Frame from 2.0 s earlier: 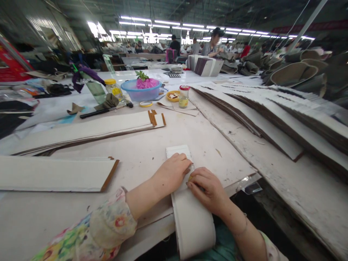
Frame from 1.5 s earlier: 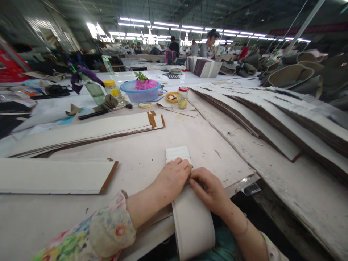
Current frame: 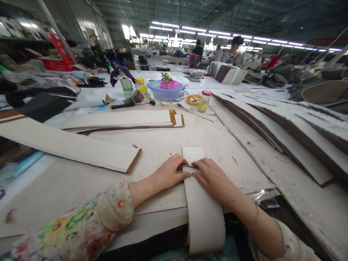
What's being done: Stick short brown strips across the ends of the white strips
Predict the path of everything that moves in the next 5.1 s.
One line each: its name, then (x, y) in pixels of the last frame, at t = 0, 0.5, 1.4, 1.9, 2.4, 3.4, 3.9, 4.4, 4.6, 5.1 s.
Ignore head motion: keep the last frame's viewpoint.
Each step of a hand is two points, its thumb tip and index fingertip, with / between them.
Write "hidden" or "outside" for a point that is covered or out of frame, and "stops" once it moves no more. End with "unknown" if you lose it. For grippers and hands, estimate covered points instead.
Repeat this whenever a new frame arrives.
left hand: (190, 175)/(188, 167) (187, 176)/(189, 172) (186, 160)/(184, 161) (201, 159)/(201, 150) (197, 165)/(205, 159) (201, 167)/(202, 168) (201, 168)/(203, 169) (196, 166)/(199, 162) (197, 166)/(201, 164) (197, 167)/(198, 169)
right hand: (195, 173)/(192, 167) (195, 174)/(190, 174) (198, 177)/(190, 171) (198, 178)/(191, 172) (200, 177)/(193, 174) (200, 179)/(195, 177) (202, 177)/(198, 178) (201, 167)/(205, 151) (200, 168)/(201, 157) (199, 168)/(202, 170)

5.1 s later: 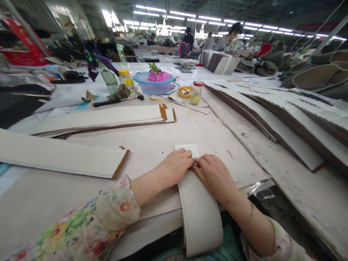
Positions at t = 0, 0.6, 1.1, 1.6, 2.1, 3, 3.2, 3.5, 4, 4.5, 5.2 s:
left hand: (191, 165)/(193, 167) (182, 167)/(184, 161) (182, 169)/(183, 167) (170, 171)/(179, 166) (173, 158)/(177, 157) (194, 151)/(196, 145) (197, 154)/(203, 145) (195, 158)/(199, 155) (198, 157)/(200, 159) (195, 165)/(200, 163) (185, 159)/(188, 157)
right hand: (193, 167)/(196, 168) (184, 168)/(185, 161) (184, 169)/(185, 169) (184, 170)/(180, 165) (188, 169)/(182, 163) (192, 174)/(185, 166) (193, 174)/(187, 167) (194, 174)/(188, 168) (195, 174)/(189, 168) (195, 173)/(191, 170) (187, 166)/(188, 156)

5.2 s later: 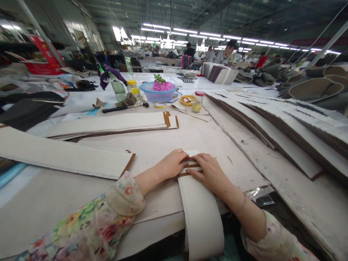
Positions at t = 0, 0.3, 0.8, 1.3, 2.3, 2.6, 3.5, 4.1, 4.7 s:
left hand: (187, 163)/(190, 162) (192, 169)/(189, 166) (185, 168)/(185, 164) (180, 170)/(184, 167) (183, 155)/(181, 158) (194, 153)/(195, 148) (195, 155)/(196, 155) (193, 163)/(196, 162) (192, 163)/(198, 164)
right hand: (190, 170)/(190, 161) (189, 171)/(191, 166) (189, 171)/(188, 165) (190, 170)/(188, 168) (196, 169)/(191, 165) (196, 169)/(191, 165) (195, 173)/(189, 168) (194, 176)/(189, 173) (195, 177)/(189, 171)

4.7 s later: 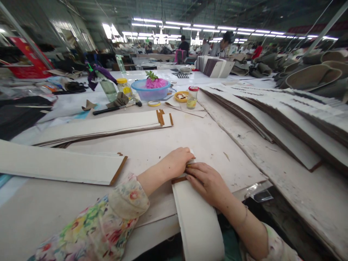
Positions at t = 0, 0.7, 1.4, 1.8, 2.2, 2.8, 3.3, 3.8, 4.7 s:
left hand: (187, 162)/(194, 163) (188, 166)/(189, 166) (180, 164)/(181, 165) (175, 165)/(179, 166) (165, 168)/(173, 169) (187, 149)/(181, 153) (186, 155)/(192, 154) (189, 159)/(190, 161) (180, 158)/(180, 158)
right hand: (190, 178)/(184, 171) (189, 169)/(187, 171) (184, 167)/(182, 162) (184, 167)/(182, 166) (184, 168)/(181, 165) (187, 166)/(183, 167) (188, 166)/(185, 168) (189, 166)/(185, 167) (185, 161)/(182, 156)

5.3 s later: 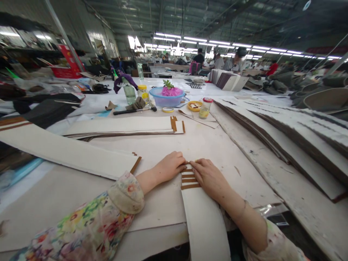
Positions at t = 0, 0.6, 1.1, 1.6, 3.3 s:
bundle of white strips with brown ends: (202, 215) (194, 197) (197, 198) (198, 197) (197, 188)
left hand: (187, 168)/(185, 168) (179, 168)/(181, 169) (192, 171)/(193, 170) (191, 191)/(192, 167) (187, 157)/(189, 148)
right hand: (194, 170)/(189, 165) (196, 169)/(192, 170) (199, 169)/(192, 163) (201, 163)/(194, 161) (217, 231)/(199, 203)

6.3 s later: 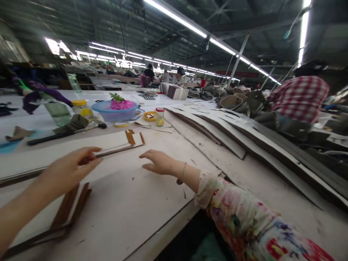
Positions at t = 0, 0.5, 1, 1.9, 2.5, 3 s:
bundle of plain-ended white strips: hidden (206, 130) (208, 130) (222, 153) (181, 177) (160, 207)
left hand: (116, 158)/(114, 151) (180, 173)/(185, 167) (179, 174)/(186, 167) (183, 169)/(182, 163) (168, 159)/(170, 158) (155, 184)/(160, 177)
right hand: (144, 167)/(141, 157) (211, 140)/(211, 135) (214, 138)/(216, 135) (226, 156)/(219, 147) unknown

